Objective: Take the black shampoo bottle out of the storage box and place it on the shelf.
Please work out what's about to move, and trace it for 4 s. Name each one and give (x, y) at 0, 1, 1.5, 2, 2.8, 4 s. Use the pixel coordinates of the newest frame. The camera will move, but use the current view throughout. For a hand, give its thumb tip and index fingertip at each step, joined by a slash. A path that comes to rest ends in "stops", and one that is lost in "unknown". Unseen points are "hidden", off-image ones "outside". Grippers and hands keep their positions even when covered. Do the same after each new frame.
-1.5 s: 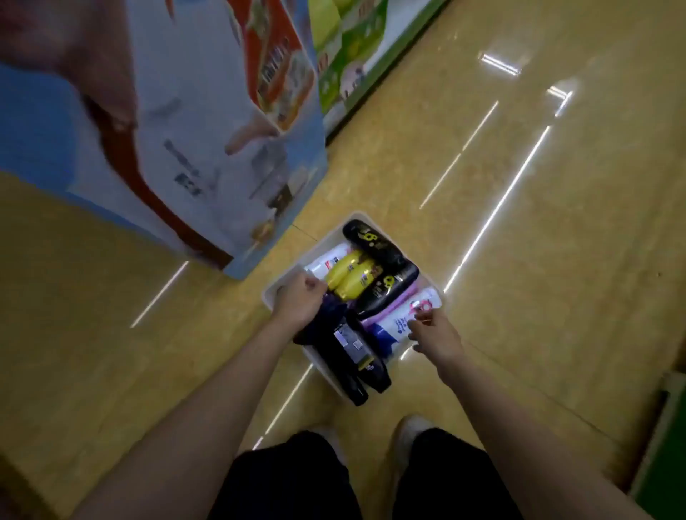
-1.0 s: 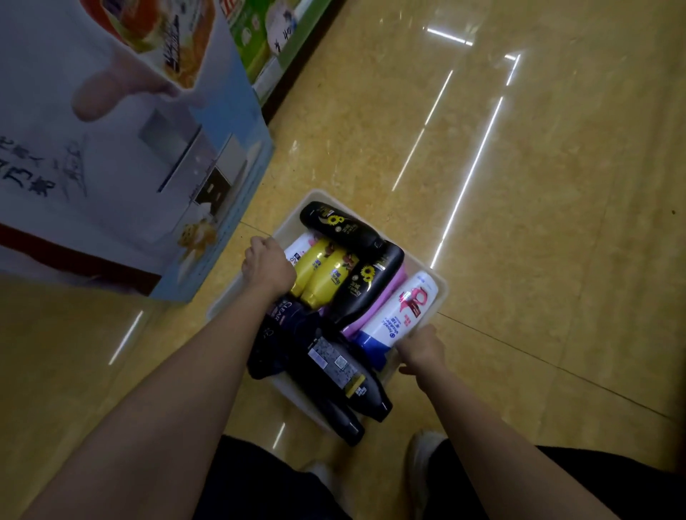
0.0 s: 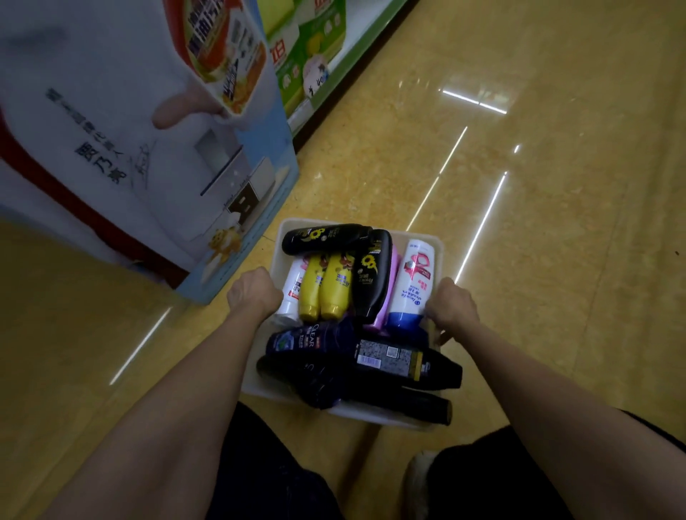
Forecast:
white plastic storage box: (348, 324) hidden hidden outside outside outside
black shampoo bottle with yellow logo: (326, 238) hidden hidden outside outside outside
black shampoo bottle with yellow logo: (371, 277) hidden hidden outside outside outside
yellow shampoo bottle: (313, 286) hidden hidden outside outside outside
yellow shampoo bottle: (337, 284) hidden hidden outside outside outside
pink shampoo bottle: (390, 286) hidden hidden hidden outside outside

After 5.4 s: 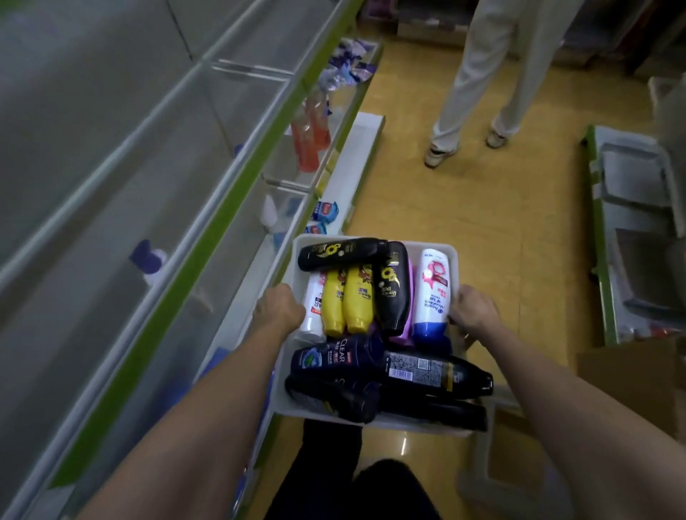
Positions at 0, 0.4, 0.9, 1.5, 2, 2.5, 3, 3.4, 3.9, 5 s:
white plastic storage box: (375, 335) (377, 272) (370, 286) (372, 285) (373, 286) (373, 286) (373, 286) (373, 286) (373, 286) hidden
black shampoo bottle with yellow logo: (342, 254) (357, 235) (355, 258) (355, 260) (356, 261) (357, 264) (340, 232) (341, 180) (317, 86) outside
black shampoo bottle with yellow logo: (392, 287) (388, 257) (378, 272) (376, 273) (377, 273) (379, 273) (359, 229) (366, 170) (354, 63) outside
yellow shampoo bottle: (333, 301) (358, 252) (357, 275) (360, 272) (360, 272) (360, 272) (360, 272) (360, 272) (360, 272) hidden
yellow shampoo bottle: (359, 298) (370, 255) (366, 275) (368, 271) (368, 271) (368, 271) (368, 271) (368, 271) (368, 271) hidden
pink shampoo bottle: (408, 313) (397, 247) (383, 272) (384, 270) (384, 270) (384, 270) (384, 270) (384, 270) (384, 270) hidden
left hand: (291, 306)/(286, 303) (327, 267)/(322, 264) (336, 285)/(332, 284) (340, 276)/(334, 275) (357, 267)/(357, 252) (361, 273)/(349, 258) (351, 230)/(332, 223) (356, 177)/(327, 171) (339, 73)/(298, 76) outside
right hand: (449, 302)/(450, 307) (421, 267)/(425, 268) (403, 279)/(405, 278) (396, 272)/(401, 261) (374, 275)/(363, 270) (379, 277)/(365, 267) (363, 240)/(358, 222) (361, 181)/(362, 159) (345, 79)/(341, 45) outside

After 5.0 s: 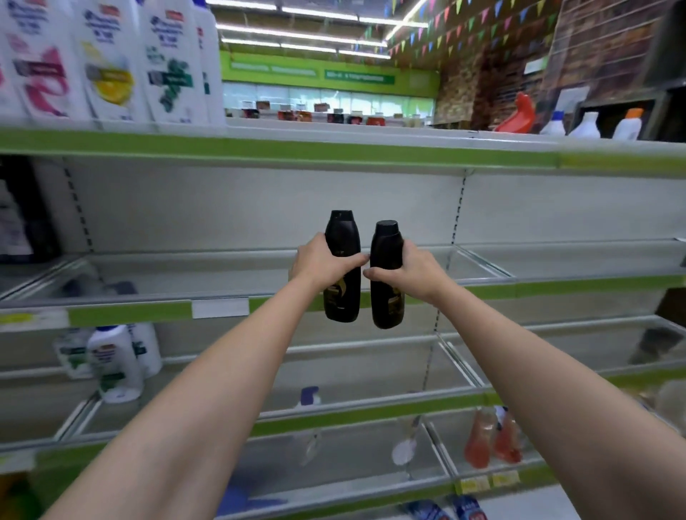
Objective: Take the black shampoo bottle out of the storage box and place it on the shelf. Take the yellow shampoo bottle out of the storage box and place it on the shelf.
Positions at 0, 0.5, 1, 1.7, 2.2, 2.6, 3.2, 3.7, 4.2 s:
black shampoo bottle with yellow logo: (342, 267) (254, 254) (178, 235) (175, 223) (178, 220) (178, 219) (171, 218) stops
black shampoo bottle with yellow logo: (387, 274) (309, 253) (238, 237) (209, 223) stops
left hand: (368, 254)/(345, 252) (280, 237)/(244, 230) (200, 219)/(167, 219) (194, 215)/(174, 215) (189, 222)/(172, 217) (190, 221)/(167, 216) (180, 235)/(140, 223) (199, 244)/(196, 249) (284, 265)/(283, 266)
right hand: (361, 271)/(385, 256) (280, 248)/(311, 232) (208, 225)/(249, 216) (200, 225)/(220, 214) (200, 223)/(222, 214) (210, 222)/(223, 218) (203, 232)/(232, 214) (203, 244)/(229, 229) (289, 271)/(308, 257)

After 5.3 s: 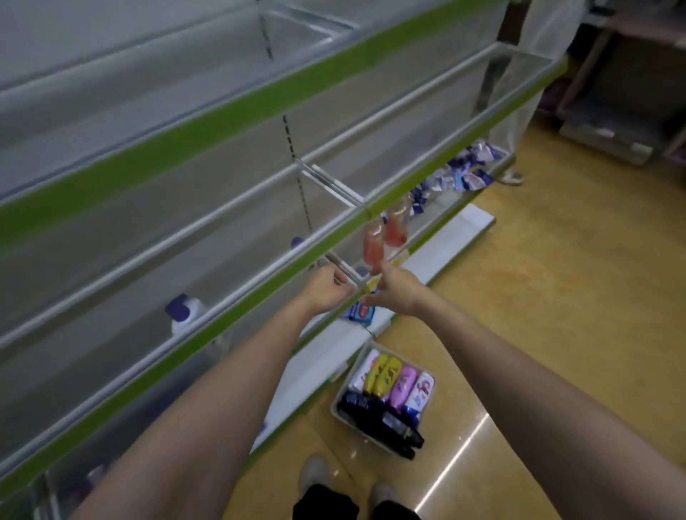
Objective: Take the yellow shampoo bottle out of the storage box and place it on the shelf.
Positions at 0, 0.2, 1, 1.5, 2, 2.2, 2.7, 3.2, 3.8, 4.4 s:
yellow shampoo bottle: (375, 373) (375, 373) (375, 373) (375, 373) (375, 373) (377, 373) (375, 378) (371, 371) (363, 362) (309, 337)
yellow shampoo bottle: (387, 376) (387, 376) (387, 376) (387, 376) (387, 376) (384, 378) (384, 381) (379, 379) (385, 365) (350, 324)
left hand: (354, 288)/(348, 287) (367, 314)/(361, 312) (370, 382)/(368, 381) (374, 380)/(369, 376) (377, 371)/(371, 370) (375, 373)/(370, 368) (379, 378)/(370, 367) (375, 363)/(362, 351) (367, 353)/(357, 349) (334, 295)/(315, 290)
right hand: (357, 299)/(373, 273) (373, 331)/(388, 308) (414, 406)/(413, 388) (387, 390)/(392, 378) (387, 389)/(381, 368) (388, 386)/(379, 369) (385, 380)/(381, 371) (382, 384)/(378, 366) (380, 367)/(385, 341) (338, 317)/(349, 275)

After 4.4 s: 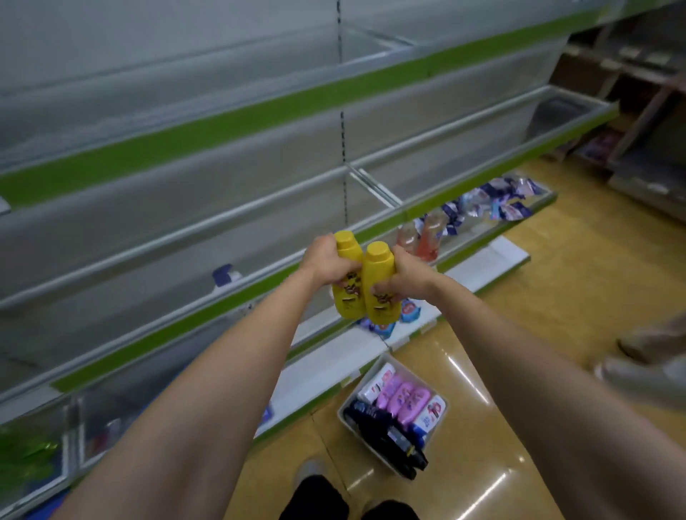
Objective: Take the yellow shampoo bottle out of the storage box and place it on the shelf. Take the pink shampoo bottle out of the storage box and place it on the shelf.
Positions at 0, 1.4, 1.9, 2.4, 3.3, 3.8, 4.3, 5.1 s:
yellow shampoo bottle: (348, 276) outside outside outside outside outside stops
yellow shampoo bottle: (381, 284) (86, 35) (7, 15) outside outside outside stops
left hand: (368, 267)/(351, 264) outside outside outside outside outside (241, 76)/(226, 69) (444, 251)/(437, 242)
right hand: (368, 289)/(382, 259) (44, 20)/outside outside outside outside/(26, 20) (9, 44)/(64, 23) (252, 109)/(280, 86) (442, 262)/(457, 253)

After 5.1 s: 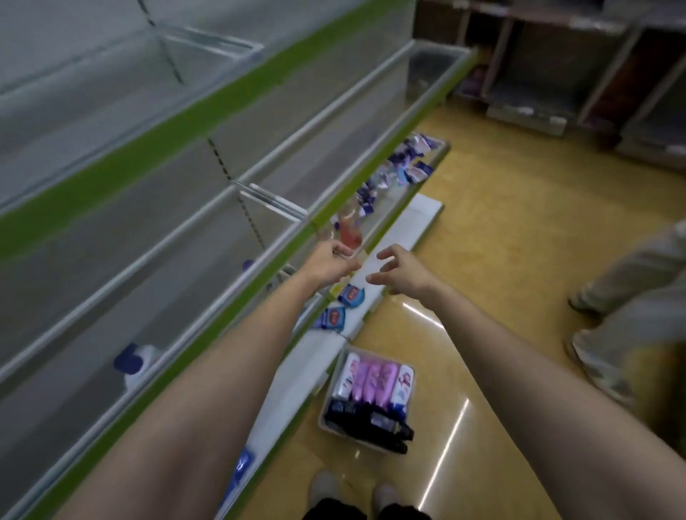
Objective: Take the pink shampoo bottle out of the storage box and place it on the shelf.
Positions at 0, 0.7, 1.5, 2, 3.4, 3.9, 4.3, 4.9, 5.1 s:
pink shampoo bottle: (372, 382) (372, 382) (372, 382) (369, 383) (311, 355) (244, 332) (127, 247) outside outside
pink shampoo bottle: (387, 385) (387, 385) (384, 385) (379, 385) (351, 332) (314, 285) (232, 222) outside outside
left hand: (361, 264)/(352, 256) (371, 385)/(369, 382) (369, 385)/(365, 373) (373, 382)/(364, 375) (336, 317)/(329, 309) (285, 282)/(268, 253) (181, 195)/(160, 172) outside outside
right hand: (363, 278)/(375, 258) (389, 399)/(393, 388) (384, 388)/(376, 377) (383, 384)/(375, 374) (344, 344)/(346, 315) (305, 295)/(305, 260) (214, 243)/(213, 211) outside outside

